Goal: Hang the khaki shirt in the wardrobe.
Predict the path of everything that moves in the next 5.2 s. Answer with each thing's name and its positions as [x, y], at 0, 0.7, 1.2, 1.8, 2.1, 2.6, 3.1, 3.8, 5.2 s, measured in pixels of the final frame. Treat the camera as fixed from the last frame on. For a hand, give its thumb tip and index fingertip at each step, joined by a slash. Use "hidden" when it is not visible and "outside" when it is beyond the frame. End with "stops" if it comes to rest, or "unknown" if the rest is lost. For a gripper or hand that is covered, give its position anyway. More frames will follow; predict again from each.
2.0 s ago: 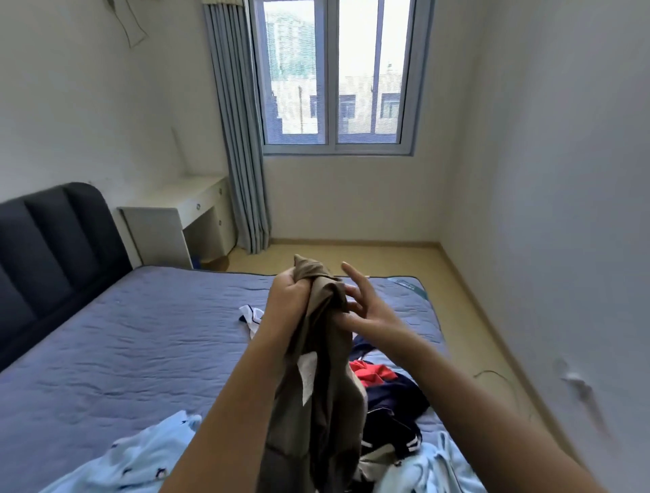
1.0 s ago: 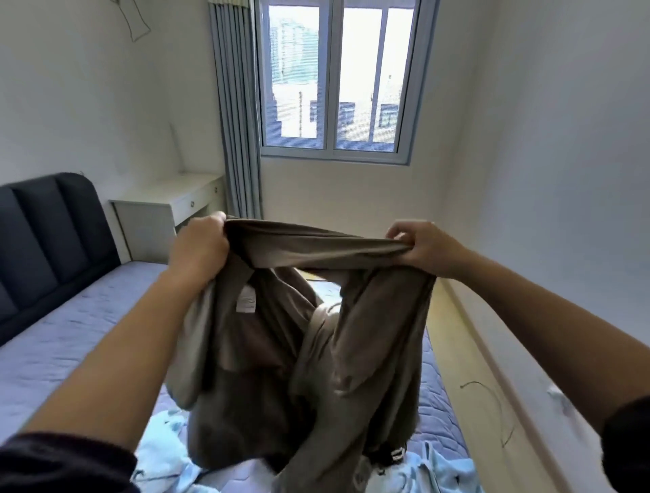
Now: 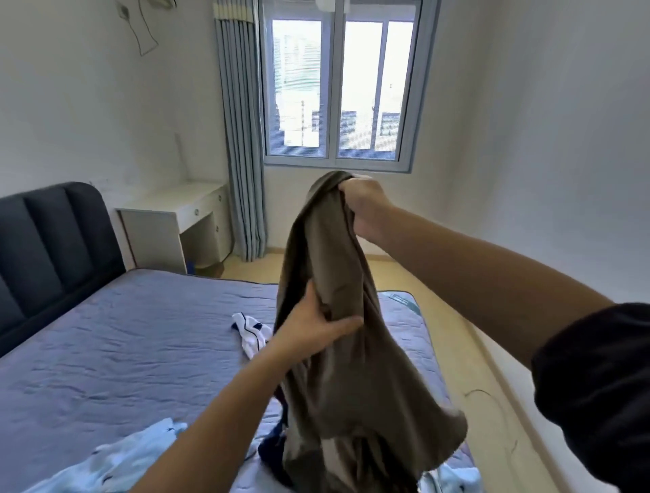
khaki zip-up shirt: [350, 351] [331, 351] [318, 341] [353, 347] [373, 347] [338, 336] [344, 364] [305, 345] [302, 285]
left hand: [358, 312]/[332, 280] [318, 224]/[334, 219] [312, 226]/[328, 218] [289, 308]/[289, 301] [368, 309]/[353, 290] [308, 230]/[318, 232] [246, 308]/[255, 313] [339, 219]/[330, 235] [300, 135]/[307, 149]
right hand: [342, 194]/[328, 189] [355, 325]/[348, 312] [338, 363]/[335, 349] [393, 231]/[377, 228] [363, 206]/[354, 205] [369, 286]/[365, 289] [412, 208]/[404, 200] [319, 278]/[311, 278] [329, 222]/[327, 222]

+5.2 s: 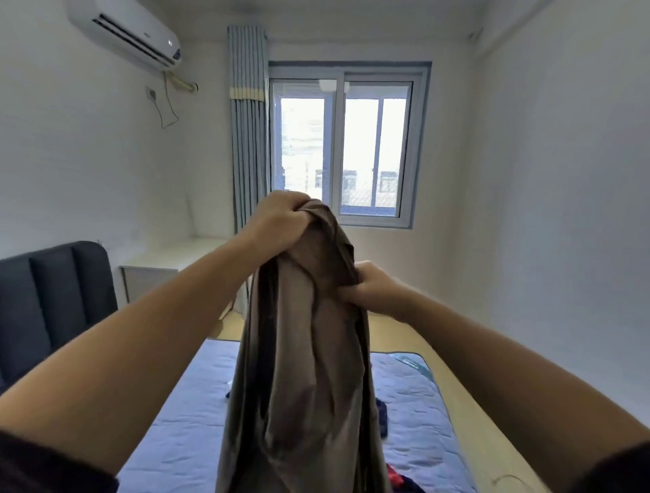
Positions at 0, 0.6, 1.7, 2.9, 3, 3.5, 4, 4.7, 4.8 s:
khaki zip-up shirt: [305, 361] [309, 391] outside outside outside outside outside stops
left hand: [305, 211]/[312, 225] [156, 251]/[173, 244] [56, 308]/[102, 295] outside outside outside outside outside outside
right hand: [335, 297]/[332, 297] [409, 329]/[413, 322] [526, 306]/[492, 293] outside outside outside outside outside outside

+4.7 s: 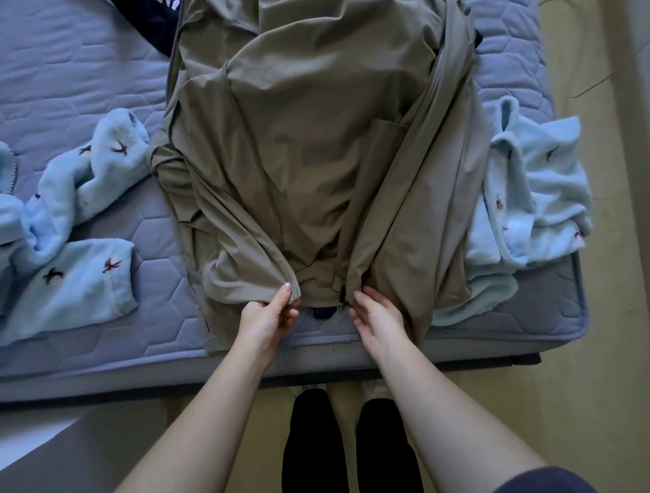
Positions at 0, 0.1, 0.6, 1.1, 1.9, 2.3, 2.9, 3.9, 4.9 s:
khaki zip-up shirt: [323, 158] [322, 158] [324, 161] [326, 159] [315, 167] [313, 169] [315, 170] [309, 170] [297, 142]
left hand: [289, 284]/[292, 294] [288, 286]/[291, 296] [288, 290]/[293, 299] [289, 292]/[294, 299] [263, 295]/[259, 309] [271, 286]/[270, 319] [290, 293]/[279, 318] [289, 320]/[252, 347] [276, 327]/[263, 348]
right hand: [352, 294]/[358, 288] [353, 295]/[356, 294] [345, 294]/[339, 306] [351, 282]/[350, 286] [303, 313]/[307, 315] [300, 311]/[300, 319] [312, 309]/[318, 315] [302, 344]/[313, 357] [307, 296]/[314, 298]

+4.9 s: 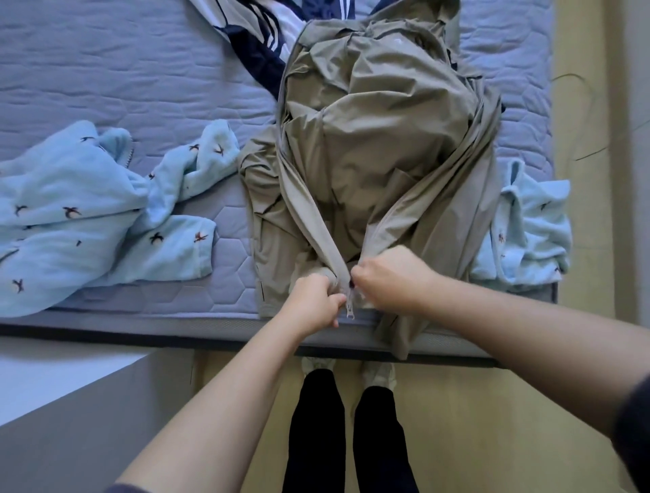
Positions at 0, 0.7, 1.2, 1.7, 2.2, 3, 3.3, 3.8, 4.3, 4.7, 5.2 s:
khaki zip-up shirt: [371, 173] [371, 164] [378, 163] [386, 162] [390, 173] [418, 180] [411, 179] [533, 258] hidden hidden hidden
left hand: [341, 295]/[333, 306] [354, 259]/[352, 267] [384, 209]/[375, 217] [383, 216]/[370, 225] [354, 260]/[346, 266] [422, 137]/[423, 148] [398, 131]/[417, 134] unknown
right hand: [367, 276]/[369, 279] [400, 209]/[401, 213] [405, 186]/[409, 194] [438, 154]/[443, 164] [455, 166]/[449, 173] [457, 245]/[454, 237] [445, 162]/[426, 199] [564, 135]/[578, 64] unknown

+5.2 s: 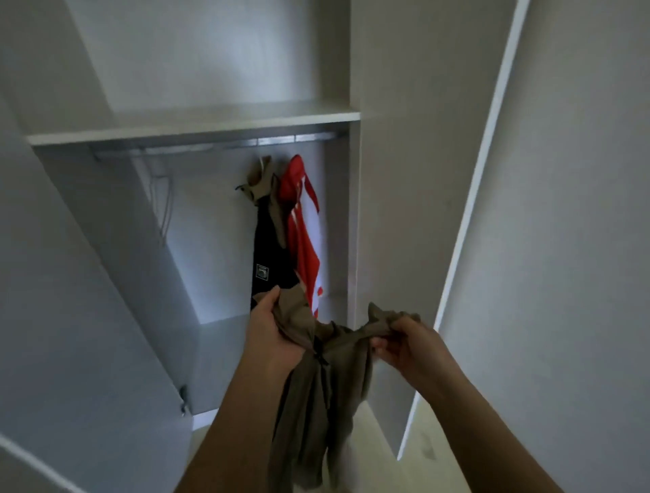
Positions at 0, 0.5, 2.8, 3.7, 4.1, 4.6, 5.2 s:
khaki zip-up shirt: [323, 381] [218, 287] [180, 265] [204, 291] [224, 309] [204, 301] [224, 313]
white clothes hanger: [165, 203] [165, 203] [207, 179] [248, 216] [242, 184] [224, 228] [232, 267]
left hand: [282, 289]/[310, 287] [160, 237]/[172, 237] [144, 215]/[158, 216] [173, 198]/[180, 206] [179, 200]/[193, 205] [153, 187]/[164, 193] [132, 209]/[135, 222]
right hand: [390, 325]/[378, 323] [250, 255]/[248, 265] [210, 171]/[208, 169] [258, 200]/[252, 215] [266, 187]/[254, 202] [244, 232]/[240, 250] [265, 271]/[268, 285]

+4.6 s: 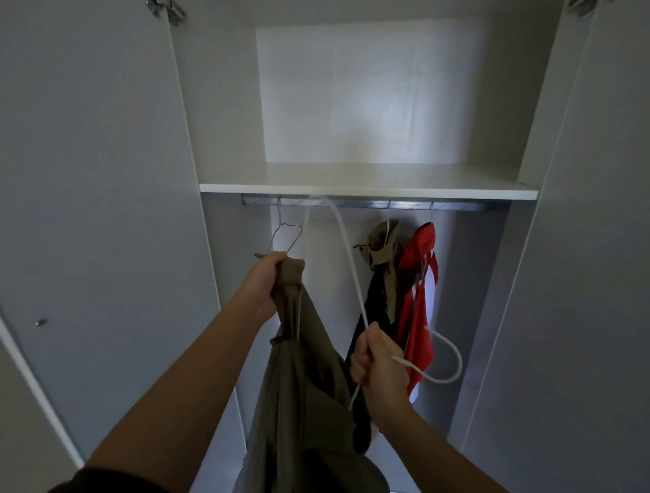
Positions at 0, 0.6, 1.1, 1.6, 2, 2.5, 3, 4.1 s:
khaki zip-up shirt: [305, 407] [322, 423] [334, 412] [335, 413] [366, 417] [378, 372] [380, 364] [346, 295]
white clothes hanger: [350, 325] [346, 371] [374, 360] [375, 378] [380, 332] [420, 292] [422, 295] [344, 256]
left hand: [286, 256]/[294, 265] [260, 273]/[260, 284] [271, 255]/[275, 261] [287, 246]/[294, 253] [323, 281]/[327, 293] [297, 250]/[306, 261] [285, 242]/[290, 247] [319, 258]/[318, 255]
right hand: [370, 331]/[362, 358] [384, 383]/[387, 411] [413, 386]/[414, 420] [400, 395]/[405, 424] [373, 301]/[373, 313] [402, 257]/[404, 272] [413, 265]/[420, 275] [345, 242]/[340, 250]

